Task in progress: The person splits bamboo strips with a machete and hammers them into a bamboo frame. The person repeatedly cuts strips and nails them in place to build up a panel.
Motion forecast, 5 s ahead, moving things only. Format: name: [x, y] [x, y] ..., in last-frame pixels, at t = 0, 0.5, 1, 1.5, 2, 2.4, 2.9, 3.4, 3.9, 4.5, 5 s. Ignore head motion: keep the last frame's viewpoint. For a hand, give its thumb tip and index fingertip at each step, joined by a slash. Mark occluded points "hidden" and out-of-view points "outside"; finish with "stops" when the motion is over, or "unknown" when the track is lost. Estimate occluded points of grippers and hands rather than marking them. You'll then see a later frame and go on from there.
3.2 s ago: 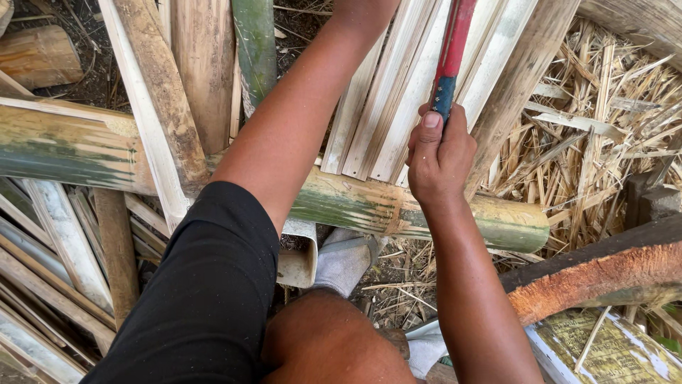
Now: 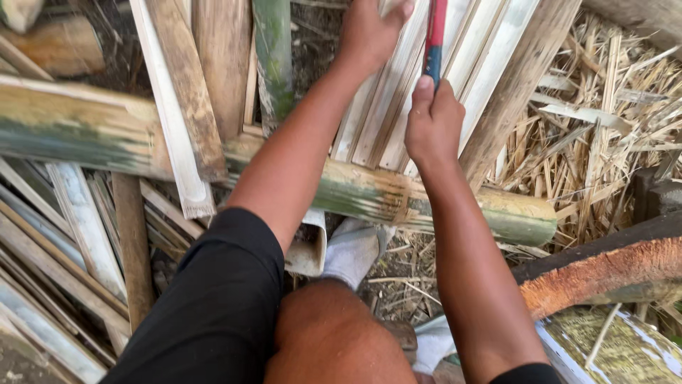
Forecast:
red-handled claw hammer: [437, 27] [449, 104] [374, 193] [384, 207] [384, 217] [380, 210] [373, 211] [413, 223] [418, 228] [396, 217] [403, 224]
left hand: outside [359, 104]/[350, 96] [298, 228]/[300, 224] [300, 235]/[300, 230] [351, 145]/[353, 144] [347, 145]/[353, 130] [347, 143]/[346, 133] [336, 124]/[340, 106] [359, 77]/[343, 45] [374, 101]/[368, 91] [376, 98]/[369, 84]
right hand: [426, 78]/[422, 100] [427, 175]/[416, 188] [380, 234]/[389, 236] [383, 244]/[388, 246] [384, 257]/[385, 262] [380, 254]/[378, 259] [374, 249]/[380, 253] [399, 263]/[397, 264] [401, 268]/[397, 268] [389, 263]/[386, 264] [391, 266]/[386, 261]

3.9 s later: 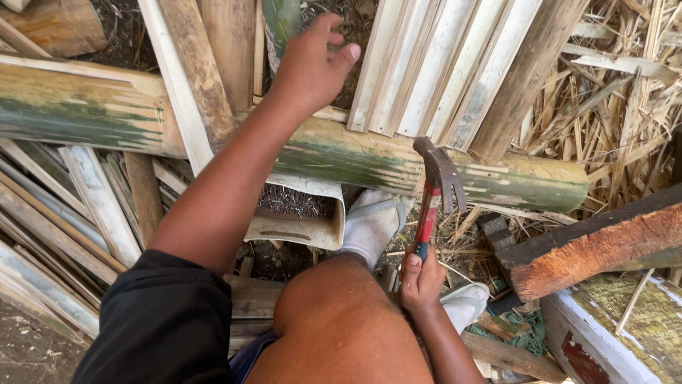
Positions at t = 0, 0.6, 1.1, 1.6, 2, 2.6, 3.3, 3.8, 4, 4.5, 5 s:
red-handled claw hammer: [429, 211] [407, 200] [418, 205] [401, 197] [384, 185] [419, 189] [449, 155] [448, 128] stops
bamboo strip with brown back and pale inside: [191, 48] [191, 48] [191, 48] [191, 48] [191, 48] [191, 48] [191, 48] [191, 48] outside [318, 59] [344, 54]
left hand: [359, 52]/[340, 18] [377, 78]/[371, 67] [379, 74]/[372, 59] [380, 75]/[370, 62] [376, 81]/[358, 56] [375, 122]/[395, 102] [456, 194]/[473, 170] [304, 82]/[284, 34] [225, 53]/outside [305, 106]/[318, 89] [334, 101]/[343, 94]
right hand: [415, 254]/[411, 254] [401, 250]/[399, 251] [403, 253]/[399, 248] [399, 233]/[406, 227] [396, 227]/[405, 225] [426, 230]/[407, 247] [476, 240]/[499, 228] [450, 218]/[475, 198] [456, 205]/[476, 188] [337, 193]/[338, 184] [321, 179]/[323, 199]

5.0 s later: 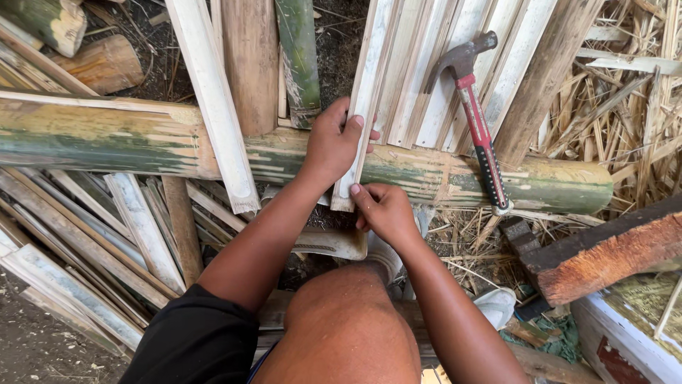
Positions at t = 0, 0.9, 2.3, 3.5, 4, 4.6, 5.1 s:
bamboo strip with brown back and pale inside: [368, 75] [361, 152] [549, 292] [535, 296] [536, 295] [533, 306] [520, 292]
black-handled machete: hidden hidden hidden [583, 304] [581, 300] [594, 325] [592, 290]
left hand: [361, 116]/[368, 110] [376, 129]/[379, 124] [572, 352]/[534, 303] [555, 309]/[511, 294] [547, 305]/[500, 284] [535, 314]/[505, 300] [526, 302]/[498, 283]
right hand: [353, 189]/[356, 207] [362, 185]/[362, 198] [565, 363]/[604, 375] [538, 337]/[535, 333] [536, 332]/[532, 331] [549, 337]/[545, 336] [543, 324]/[542, 323]

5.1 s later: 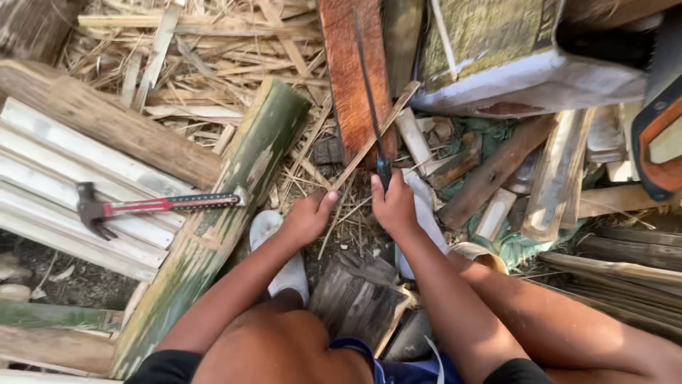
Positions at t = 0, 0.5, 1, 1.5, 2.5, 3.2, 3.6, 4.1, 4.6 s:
red-handled claw hammer: [149, 205] [149, 205] [149, 205] [149, 205] [149, 205] [149, 205] [149, 205] [149, 205] [155, 222]
bamboo strip with brown back and pale inside: [343, 178] [339, 176] [334, 195] [334, 192] [119, 228] [116, 252] [104, 283] [92, 288] [92, 288]
black-handled machete: [370, 101] [382, 124] [363, 114] [368, 107] [344, 101] stops
left hand: [335, 188]/[328, 196] [326, 208]/[311, 210] [326, 214]/[316, 224] [326, 207]/[320, 212] [133, 253]/[141, 249] [106, 257]/[115, 255] [91, 289]/[85, 289] [251, 320]/[253, 316] [225, 348]/[224, 349]
right hand: [374, 172]/[386, 165] [385, 188]/[387, 188] [375, 193]/[385, 192] [380, 185]/[386, 189] [280, 185]/[275, 165] [208, 227]/[198, 217] [200, 248]/[185, 238] [217, 225]/[194, 207] [205, 228]/[205, 208]

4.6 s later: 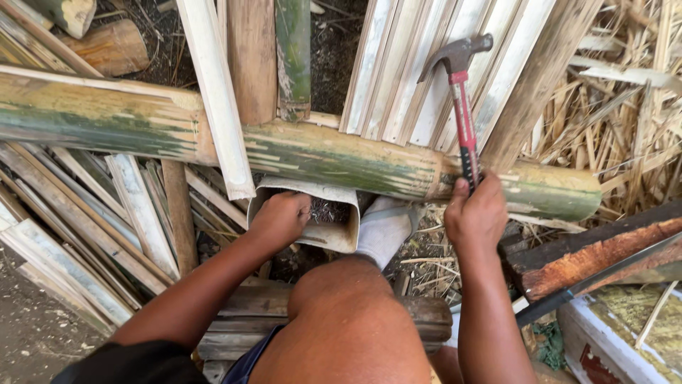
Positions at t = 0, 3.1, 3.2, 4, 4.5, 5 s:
red-handled claw hammer: [464, 119] outside outside [441, 39] [378, 168] [374, 174]
right hand: [464, 180]/[486, 174] [410, 49]/[419, 72] [416, 51]/[417, 71] [427, 114]/[428, 133] [391, 220]/[405, 217] [387, 221]/[402, 216]

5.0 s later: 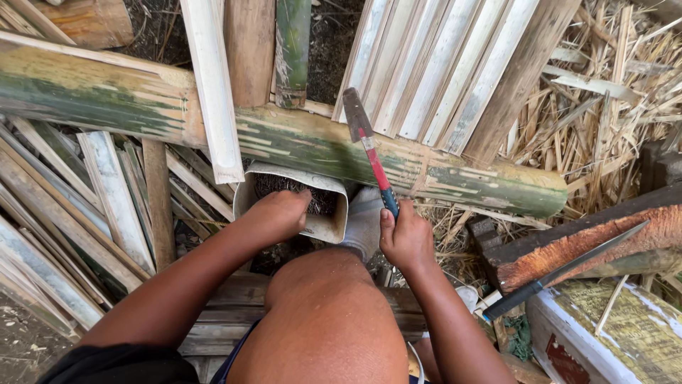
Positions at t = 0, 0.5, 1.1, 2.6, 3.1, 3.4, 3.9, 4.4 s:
red-handled claw hammer: [374, 162] [395, 158] [395, 157] [383, 177] [392, 170] [397, 186] [392, 197] [378, 162]
left hand: [300, 210]/[303, 201] [338, 116]/[346, 108] [348, 107]/[355, 99] [344, 113]/[344, 114] [361, 66]/[354, 59] [365, 68]/[364, 64] stops
right hand: [386, 209]/[399, 205] [395, 207]/[404, 213] [394, 203]/[403, 209] [380, 220]/[384, 223] [387, 221]/[389, 227] [388, 230]/[386, 229] [381, 232]/[391, 219] [380, 214]/[384, 218]

